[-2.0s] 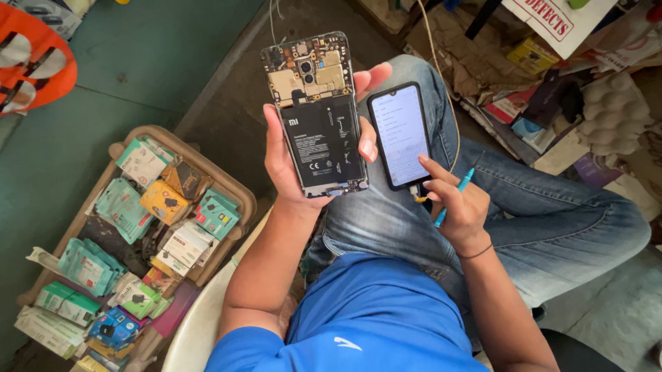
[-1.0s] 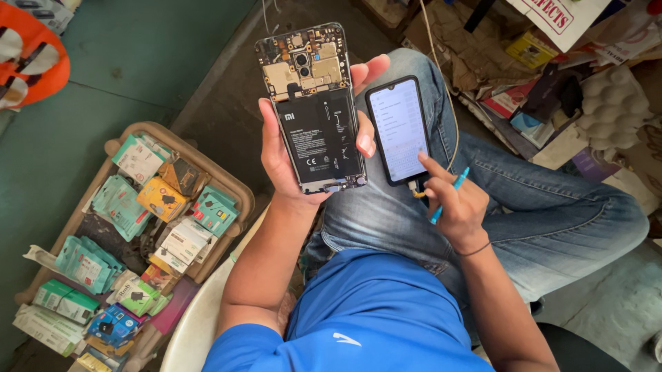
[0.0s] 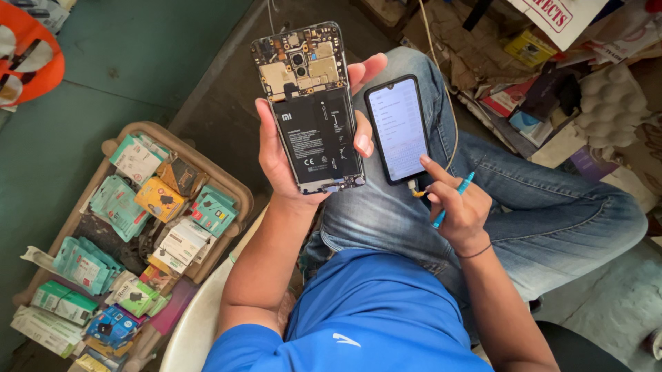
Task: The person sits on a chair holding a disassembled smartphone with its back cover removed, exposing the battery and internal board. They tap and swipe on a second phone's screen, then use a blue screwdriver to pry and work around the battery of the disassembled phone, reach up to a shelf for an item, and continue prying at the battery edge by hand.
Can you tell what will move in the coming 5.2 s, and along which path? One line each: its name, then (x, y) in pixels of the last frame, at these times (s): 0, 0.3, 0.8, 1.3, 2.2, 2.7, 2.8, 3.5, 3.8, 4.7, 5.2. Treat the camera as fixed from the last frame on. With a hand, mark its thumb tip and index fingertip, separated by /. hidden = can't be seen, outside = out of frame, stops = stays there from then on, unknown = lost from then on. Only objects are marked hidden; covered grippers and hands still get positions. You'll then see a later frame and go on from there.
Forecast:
disassembled smartphone with exposed battery: (309, 107) (311, 108) (349, 122) (370, 133) (379, 125) (351, 107) (357, 107) (373, 101) (372, 102) (372, 103) (367, 100)
blue screwdriver: (453, 199) (455, 216) (435, 186) (405, 164) (380, 165) (454, 128) (427, 137) (431, 137) (429, 138) stops
left hand: (251, 96)/(349, 71) (254, 98)/(352, 72) (287, 106)/(392, 85) (312, 122)/(403, 97) (326, 122)/(408, 99) (297, 100)/(377, 77) (300, 101)/(373, 67) (329, 83)/(343, 77) (329, 81)/(341, 81) (340, 84)/(342, 89) (337, 78)/(340, 80)
right hand: (427, 182)/(435, 188) (414, 210)/(431, 201) (439, 226)/(415, 182) (363, 168)/(370, 149) (352, 156)/(362, 156) (407, 116)/(428, 108) (391, 117)/(399, 113) (388, 115)/(394, 110) (387, 117)/(393, 112) (386, 117)/(392, 112) (381, 113)/(385, 109)

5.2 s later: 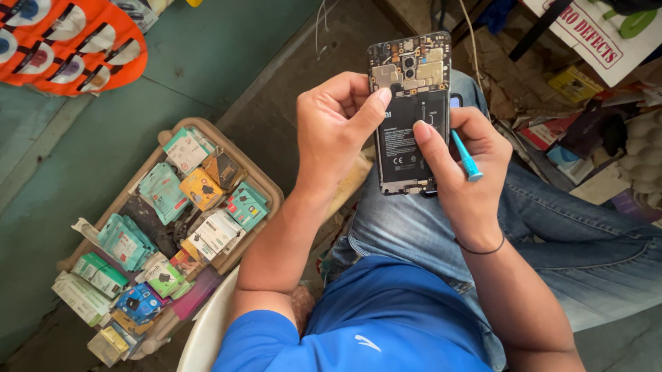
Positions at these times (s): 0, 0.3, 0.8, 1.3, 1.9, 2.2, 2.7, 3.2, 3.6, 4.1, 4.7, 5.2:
disassembled smartphone with exposed battery: (410, 115) (405, 115) (401, 120) (408, 131) (392, 124) (384, 120) stops
blue screwdriver: (463, 154) (457, 150) (455, 151) (460, 133) (503, 116) (560, 179) (485, 198) (463, 192) (472, 204) (462, 231) (470, 229) (464, 222)
left hand: (385, 92)/(386, 94) (380, 93)/(383, 89) (383, 97)/(384, 104) (393, 107)/(392, 116) (385, 106)/(383, 102) (373, 102)/(374, 95) stops
right hand: (422, 127)/(426, 125) (415, 125)/(418, 125) (413, 127)/(414, 129) (419, 114)/(417, 113) (500, 95)/(468, 96) (595, 157)/(524, 162) (467, 162)/(461, 163) (443, 162)/(439, 147) (456, 172)/(448, 162) (453, 199)/(440, 186) (460, 197)/(448, 185) (453, 191)/(441, 177)

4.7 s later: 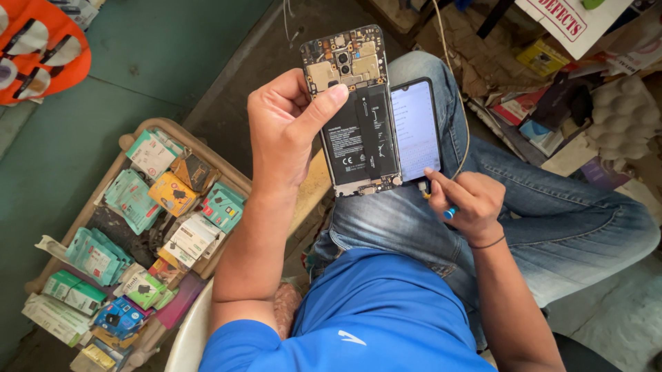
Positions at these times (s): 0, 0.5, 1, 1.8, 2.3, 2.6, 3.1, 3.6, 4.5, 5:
blue screwdriver: (451, 212) (444, 205) (443, 211) (438, 204) (429, 202) (446, 212) (447, 215) (447, 214) (448, 212) (448, 209)
right hand: (439, 181)/(427, 170) (432, 175)/(419, 163) (430, 180)/(423, 173) (426, 173)/(412, 162) (415, 172)/(402, 158) (433, 179)/(420, 169) (434, 183)/(422, 172) (436, 183)/(422, 172) (437, 181)/(425, 169) (439, 178)/(427, 166)

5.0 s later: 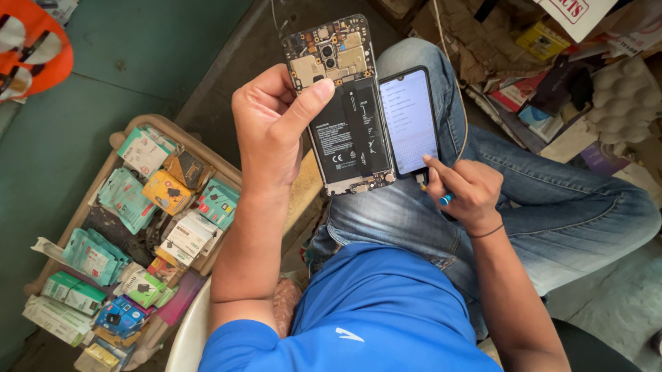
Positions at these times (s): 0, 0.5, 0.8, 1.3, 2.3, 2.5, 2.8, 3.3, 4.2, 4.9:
blue screwdriver: (447, 199) (432, 194) (430, 194) (436, 191) (443, 196) (444, 197) (444, 197) (446, 199) (434, 201) (443, 197)
right hand: (437, 169)/(425, 157) (422, 163)/(408, 152) (419, 164)/(405, 152) (426, 161)/(413, 149) (432, 163)/(418, 152) (433, 164)/(418, 153) (433, 164)/(419, 153) (434, 166)/(420, 155) (423, 168)/(407, 157) (429, 164)/(419, 155)

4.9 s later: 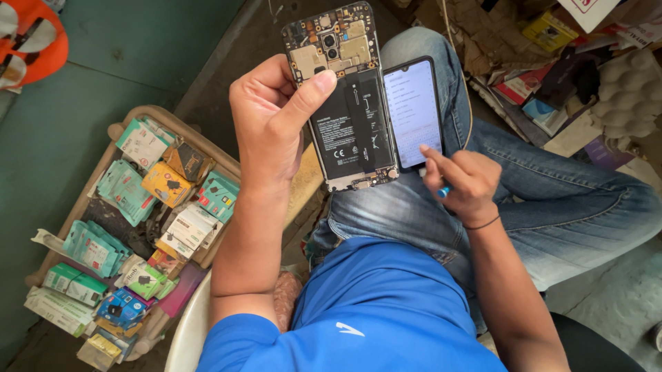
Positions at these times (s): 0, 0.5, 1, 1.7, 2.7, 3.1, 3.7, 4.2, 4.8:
right hand: (431, 158)/(421, 148) (440, 152)/(430, 141) (429, 156)/(417, 145) (430, 158)/(417, 147) (442, 156)/(432, 146) (441, 162)/(428, 150) (439, 170)/(427, 158) (439, 168)/(425, 156) (443, 165)/(430, 154)

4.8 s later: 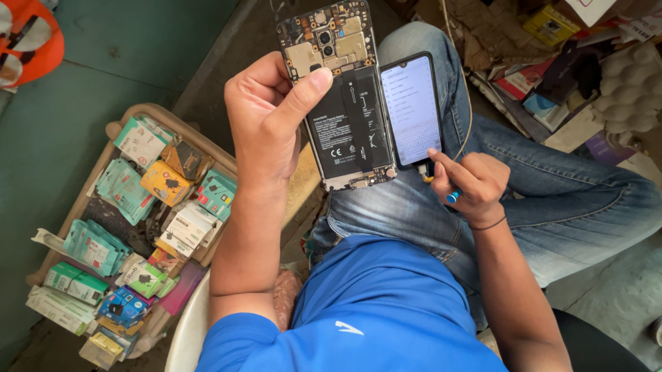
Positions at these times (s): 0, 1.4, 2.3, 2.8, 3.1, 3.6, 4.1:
blue screwdriver: (454, 196) (456, 178) (437, 186) (452, 179) (451, 186) (443, 177) (434, 177)
right hand: (443, 162)/(430, 150) (446, 145)/(437, 133) (426, 153)/(413, 141) (441, 145)/(433, 134) (440, 151)/(431, 141) (431, 144)/(421, 131) (421, 145)/(409, 131)

